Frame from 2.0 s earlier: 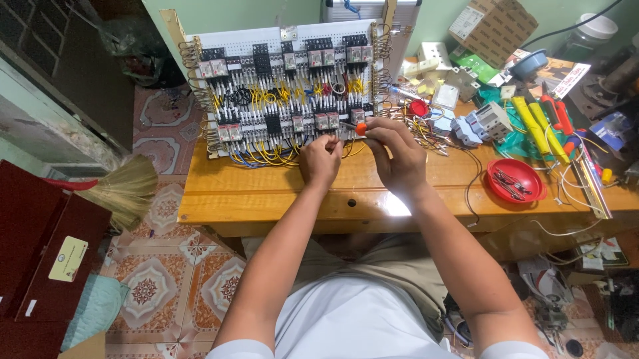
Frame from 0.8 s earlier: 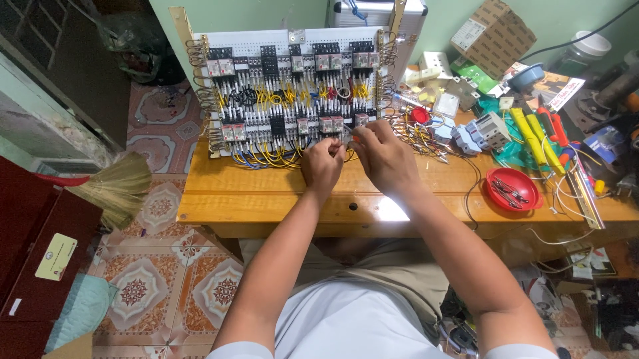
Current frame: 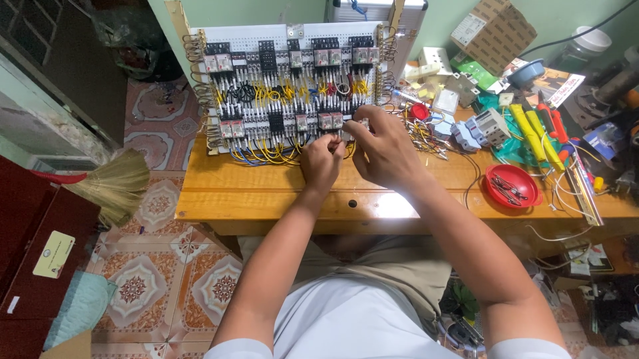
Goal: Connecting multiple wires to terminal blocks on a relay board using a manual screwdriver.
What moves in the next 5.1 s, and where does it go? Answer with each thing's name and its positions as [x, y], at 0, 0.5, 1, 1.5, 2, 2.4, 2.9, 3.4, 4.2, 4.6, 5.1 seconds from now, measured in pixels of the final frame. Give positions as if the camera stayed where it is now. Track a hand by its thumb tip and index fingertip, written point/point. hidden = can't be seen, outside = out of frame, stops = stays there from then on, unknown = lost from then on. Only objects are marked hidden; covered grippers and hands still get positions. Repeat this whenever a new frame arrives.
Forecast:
orange and blue screwdriver: [357, 130] [355, 134] [358, 132] [360, 130] [359, 129] [356, 133] [357, 128] [359, 129] [360, 134] [494, 104] [433, 140]
right hand: [362, 143]/[347, 129] [357, 142]/[351, 126] [357, 138]/[356, 124] [358, 135]/[357, 122] [360, 133]/[356, 123] [356, 140]/[352, 128] [356, 137]/[364, 129] [358, 138]/[372, 131] [362, 139]/[367, 135] [472, 104]/[481, 111] [432, 150]/[434, 147]

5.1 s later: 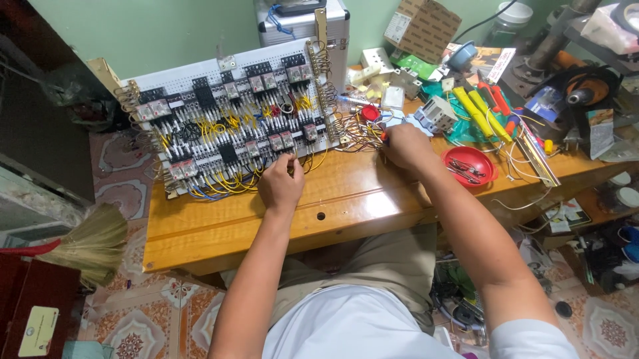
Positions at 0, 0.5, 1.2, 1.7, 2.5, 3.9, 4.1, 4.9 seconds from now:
orange and blue screwdriver: [385, 138] [400, 118] [347, 190] [331, 157] [347, 176] [318, 147] [302, 158] [289, 155]
short brown wire with white ferrules: [391, 163] [384, 152] [322, 182] [309, 200] [303, 210] [295, 210] stops
left hand: [294, 163]/[294, 159] [297, 162]/[297, 158] [303, 156]/[314, 158] [305, 159]/[312, 156] [315, 170]/[320, 166] [290, 168]/[290, 168] stops
right hand: [386, 147]/[388, 144] [400, 131]/[399, 120] [346, 197]/[345, 189] [316, 169]/[319, 167] [320, 154]/[321, 158] [317, 156]/[316, 139] [301, 170]/[300, 153] [293, 169]/[292, 157]

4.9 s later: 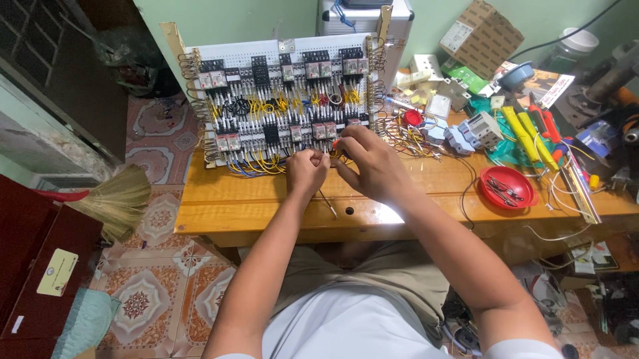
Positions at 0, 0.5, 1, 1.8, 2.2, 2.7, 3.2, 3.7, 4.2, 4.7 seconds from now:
right hand: [338, 160]/[339, 148] [325, 151]/[321, 143] [327, 158]/[324, 152] [322, 160]/[325, 154] [328, 161]/[321, 151] [332, 153]/[327, 146] [327, 151]/[327, 147] [328, 152]/[328, 147] [333, 161]/[326, 151] [333, 158]/[336, 147]

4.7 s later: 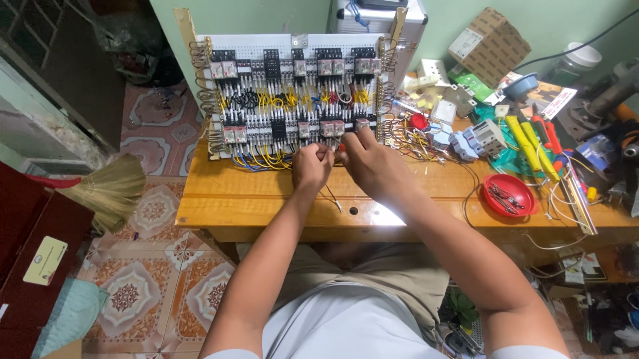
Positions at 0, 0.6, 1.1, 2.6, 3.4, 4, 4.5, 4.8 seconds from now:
orange and blue screwdriver: [341, 148] [345, 143] [373, 153] [397, 172] [398, 174] [397, 176] [398, 176] [399, 170]
short brown wire with white ferrules: [332, 194] [333, 193] [332, 193] [362, 160] [375, 153] [372, 154] [373, 153] [372, 149]
left hand: [331, 152]/[331, 154] [334, 152]/[333, 154] [335, 154]/[331, 155] [350, 165]/[340, 165] [374, 163]/[373, 157] [371, 159]/[372, 156] [372, 161]/[370, 158] [369, 153]/[366, 153]
right hand: [344, 156]/[348, 145] [350, 161]/[351, 157] [355, 153]/[366, 148] [375, 146]/[378, 146] [382, 137]/[382, 143] [381, 141]/[381, 147] [380, 135]/[380, 144] [392, 145]/[387, 136]

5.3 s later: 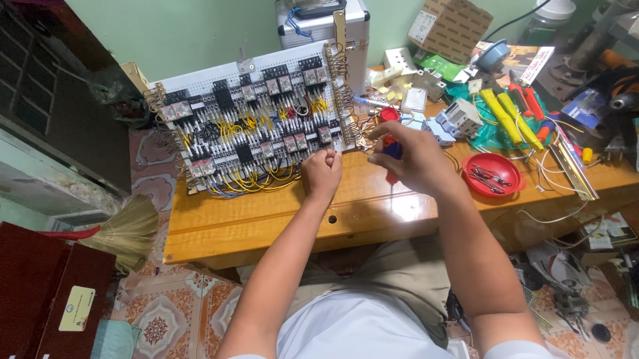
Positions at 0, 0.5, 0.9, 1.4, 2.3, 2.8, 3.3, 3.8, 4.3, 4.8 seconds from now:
orange and blue screwdriver: [392, 168] [357, 143] [351, 142] [336, 145] [337, 145] [337, 144] [340, 142] [336, 145] [354, 149] [372, 153]
right hand: [378, 161]/[373, 142] [358, 150]/[360, 150] [347, 150]/[348, 149] [331, 157]/[330, 159] [330, 158]/[331, 152] [337, 154]/[335, 145] [344, 145]/[336, 137] [341, 151]/[334, 145] [344, 158]/[333, 155] [380, 157]/[379, 160]

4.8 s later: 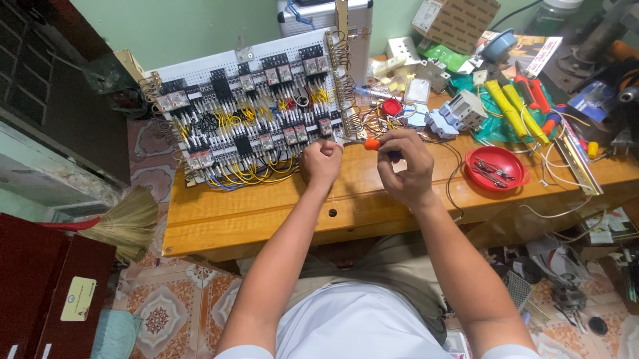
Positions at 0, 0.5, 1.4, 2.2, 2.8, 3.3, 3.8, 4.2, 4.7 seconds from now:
orange and blue screwdriver: [373, 145] [381, 151] [380, 153] [348, 142] [337, 137] [341, 138] [344, 137] [342, 131] [337, 134]
right hand: [381, 149]/[381, 153] [392, 155]/[392, 160] [390, 157]/[392, 160] [354, 154]/[346, 153] [345, 143]/[340, 133] [345, 148]/[343, 134] [348, 150]/[344, 130] [347, 139]/[349, 126] [343, 142]/[347, 135]

